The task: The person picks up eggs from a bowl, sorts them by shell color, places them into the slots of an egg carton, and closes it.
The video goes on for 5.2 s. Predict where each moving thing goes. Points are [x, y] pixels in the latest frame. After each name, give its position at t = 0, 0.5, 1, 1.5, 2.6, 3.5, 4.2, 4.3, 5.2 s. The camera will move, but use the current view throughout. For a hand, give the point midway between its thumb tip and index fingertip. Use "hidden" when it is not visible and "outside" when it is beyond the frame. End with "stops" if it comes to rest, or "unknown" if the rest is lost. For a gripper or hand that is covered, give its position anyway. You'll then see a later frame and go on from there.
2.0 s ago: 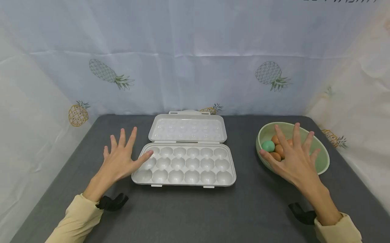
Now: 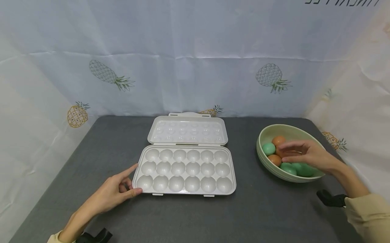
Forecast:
brown egg: [275, 161] [275, 161] [275, 161] [273, 159] [274, 160] [273, 153] [270, 139] [269, 139] [240, 130]
right hand: [285, 155] [278, 158] [273, 160] [271, 161] [272, 159] [273, 154] [272, 140] [271, 139] [238, 130]

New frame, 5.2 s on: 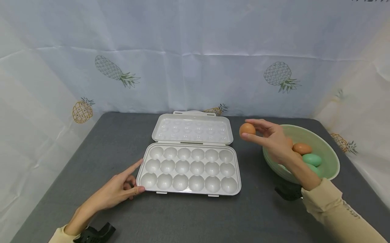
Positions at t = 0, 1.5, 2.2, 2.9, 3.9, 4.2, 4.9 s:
brown egg: [247, 130] [170, 130] [157, 138] [154, 143] [157, 152] stops
right hand: [245, 130] [164, 129] [150, 139] [147, 144] [151, 154] stops

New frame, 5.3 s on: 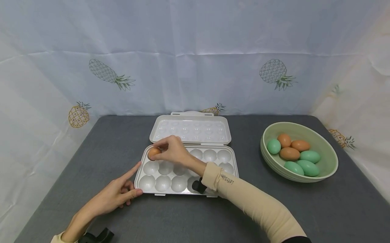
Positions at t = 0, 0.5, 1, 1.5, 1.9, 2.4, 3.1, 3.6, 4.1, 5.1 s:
right hand: [150, 153] [161, 140] [205, 123] [246, 116] [280, 118] [300, 124] [298, 145] [292, 151] [287, 154] [283, 155]

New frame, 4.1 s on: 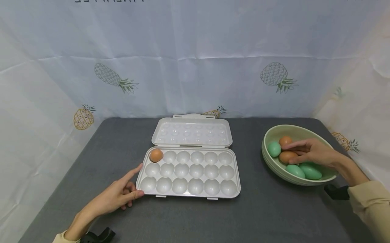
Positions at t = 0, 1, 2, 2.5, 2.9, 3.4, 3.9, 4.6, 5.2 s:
brown egg: [288, 157] [284, 158] [283, 139] [267, 134] [258, 131] [246, 132] [239, 135] [212, 136] [185, 140]
right hand: [289, 156] [285, 157] [286, 137] [269, 128] [257, 127] [246, 128] [237, 132] [211, 134] [182, 138]

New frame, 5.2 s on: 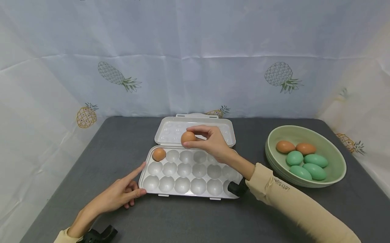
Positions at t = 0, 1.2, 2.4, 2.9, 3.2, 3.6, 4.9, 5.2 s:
brown egg: [189, 140] [173, 153] stops
right hand: [185, 138] [169, 154] [168, 156] [169, 156] [174, 148] [183, 141] [266, 120] [288, 117]

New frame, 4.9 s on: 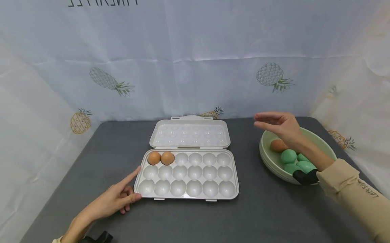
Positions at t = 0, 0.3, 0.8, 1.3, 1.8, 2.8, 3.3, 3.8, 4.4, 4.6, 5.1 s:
brown egg: [278, 146] [278, 146] [278, 146] [278, 146] [277, 146] [273, 145] [271, 143] [271, 139] [257, 131] [250, 130] [235, 127]
right hand: [258, 121] [279, 117] [289, 121] [283, 131] [278, 139] [272, 144] [271, 142] [271, 138] [257, 131] [249, 130] [232, 127]

